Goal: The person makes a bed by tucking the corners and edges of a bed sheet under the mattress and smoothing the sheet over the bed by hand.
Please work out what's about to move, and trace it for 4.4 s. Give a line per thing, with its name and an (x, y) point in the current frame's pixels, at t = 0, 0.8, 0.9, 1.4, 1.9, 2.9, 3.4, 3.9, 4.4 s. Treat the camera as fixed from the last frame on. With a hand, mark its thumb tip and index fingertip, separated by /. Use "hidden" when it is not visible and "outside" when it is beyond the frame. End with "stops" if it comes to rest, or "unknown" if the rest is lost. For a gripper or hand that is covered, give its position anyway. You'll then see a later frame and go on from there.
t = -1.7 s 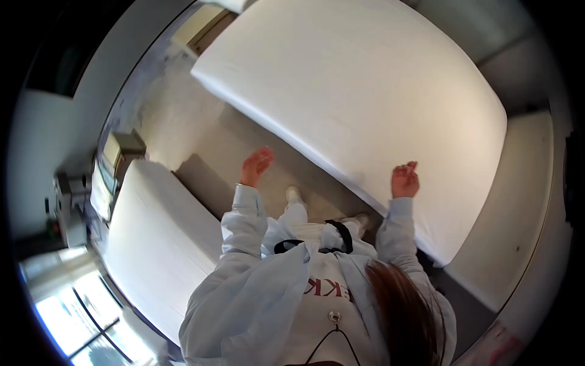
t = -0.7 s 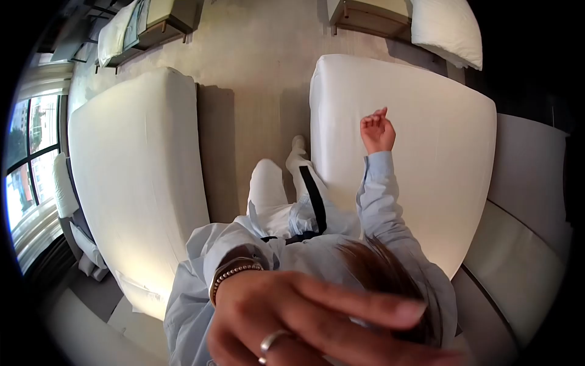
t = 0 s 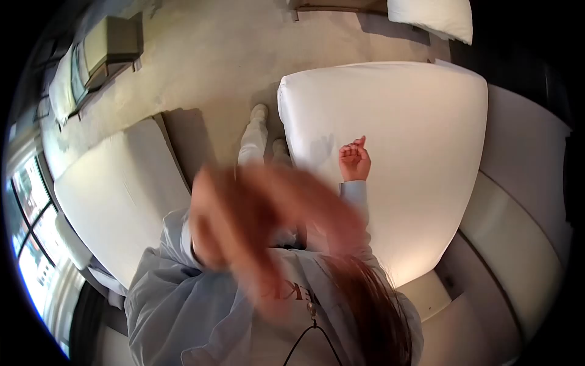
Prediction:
white bed sheet: (402, 156) (396, 128) (399, 126) (452, 143) stops
left hand: (283, 211)/(321, 194) (310, 120)/(309, 112) (312, 119)/(310, 111) (313, 69)/(319, 59) unknown
right hand: (360, 145)/(365, 135) (321, 127)/(316, 126) (327, 121)/(321, 120) (368, 81)/(360, 74) (356, 22)/(356, 16) (479, 62)/(476, 63) (458, 94)/(461, 95) (499, 68)/(498, 70) (407, 49)/(413, 53)

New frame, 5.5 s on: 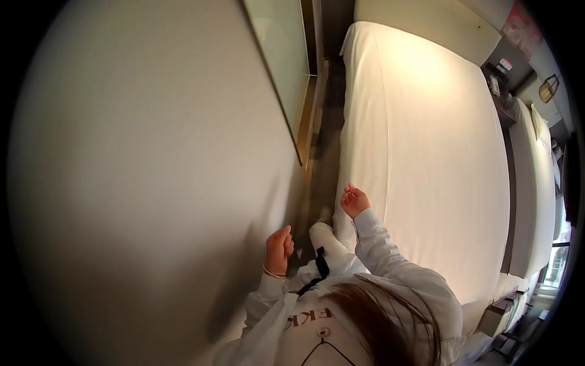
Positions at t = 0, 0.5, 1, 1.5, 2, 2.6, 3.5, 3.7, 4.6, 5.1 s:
white bed sheet: (430, 156) (430, 156) (430, 156) (430, 156) (430, 156) (430, 156) (430, 156) (430, 156) outside (274, 2)
left hand: (270, 200)/(263, 216) (398, 164)/(394, 175) outside outside outside/(212, 0) outside (252, 1)/(256, 6) (253, 2)/(256, 6) (254, 12)/(255, 14) (255, 25)/(257, 25)
right hand: (336, 170)/(335, 166) (446, 194)/(445, 190) (252, 11)/(257, 10) outside outside outside (242, 3)/(243, 4) outside (251, 10)/(255, 10) (258, 15)/(260, 15)

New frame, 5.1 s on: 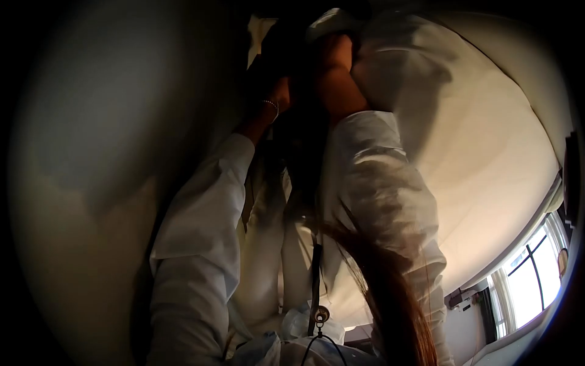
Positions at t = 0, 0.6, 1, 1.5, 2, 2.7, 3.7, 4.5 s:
white bed sheet: (452, 169) (461, 149) (434, 166) (443, 162) (469, 168) (457, 205) (470, 225) (455, 205)
left hand: (292, 80)/(300, 75) (351, 35)/(356, 23) outside outside (319, 39)/(320, 35) (392, 121)/(374, 116) (416, 115)/(405, 132) (387, 68)/(382, 41)
right hand: (316, 58)/(323, 41) (347, 24)/(345, 4) (363, 28)/(363, 4) (383, 20)/(404, 2) (320, 197)/(313, 166) (343, 250)/(331, 240) (352, 257)/(345, 258) (342, 147)/(368, 123)

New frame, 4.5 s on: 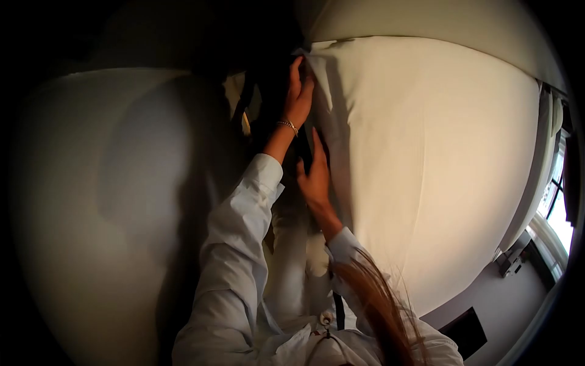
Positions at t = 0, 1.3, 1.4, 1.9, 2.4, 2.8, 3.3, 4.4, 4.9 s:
white bed sheet: (425, 169) (403, 126) (401, 132) (410, 124) (395, 114) (398, 104) (401, 107) (444, 136) (444, 136)
left hand: (313, 79)/(302, 58) (309, 81)/(308, 72) (306, 83)/(309, 73) (315, 78)/(322, 65) (315, 82)/(312, 69) (318, 75)/(320, 72) (327, 78)/(325, 69) (291, 31)/(293, 21) unknown
right hand: (304, 161)/(317, 132) (303, 123)/(315, 104) (303, 122)/(316, 103) (313, 114)/(325, 94) (311, 116)/(312, 97) unknown

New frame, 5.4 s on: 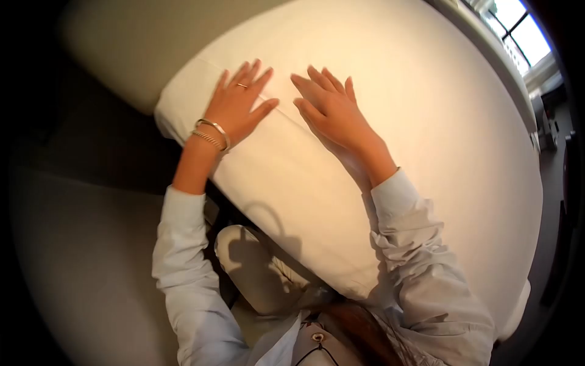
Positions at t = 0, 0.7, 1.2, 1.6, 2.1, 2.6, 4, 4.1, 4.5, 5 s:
white bed sheet: (402, 142) (402, 142) (402, 142) (402, 142) (402, 142) (402, 142) (375, 172) (365, 177) (348, 186) (340, 181)
left hand: (273, 101)/(271, 70) (276, 76)/(283, 42) (281, 84)/(288, 48) (307, 105)/(312, 64) (236, 159)/(261, 134) (216, 176)/(229, 160) (243, 218)/(246, 224) (247, 216)/(250, 224) (256, 213)/(261, 219) (267, 198)/(271, 199)
right hand: (307, 101)/(307, 77) (301, 49)/(296, 25) (346, 97)/(340, 62) (400, 152)/(413, 123) (356, 177)/(352, 151) (261, 210)/(272, 180) (281, 238)/(280, 236) (287, 240)/(285, 235) (296, 244)/(294, 237) (295, 237)/(294, 237)

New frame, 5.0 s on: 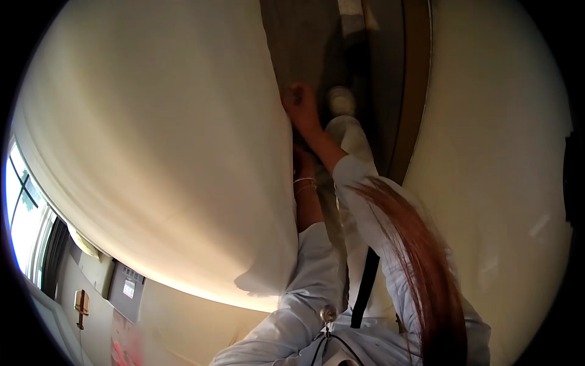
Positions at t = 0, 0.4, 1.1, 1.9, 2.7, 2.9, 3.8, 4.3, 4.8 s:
white bed sheet: (160, 156) (164, 156) (160, 159) (159, 166) (157, 147) (159, 144) (162, 146) (55, 169) (55, 169)
right hand: (283, 92)/(287, 89) (282, 131)/(279, 123) (291, 104)/(278, 113) (290, 106)/(283, 113) (270, 57)/(274, 49) (281, 52)/(267, 56) (270, 52)/(265, 66) (334, 126)/(325, 124) unknown

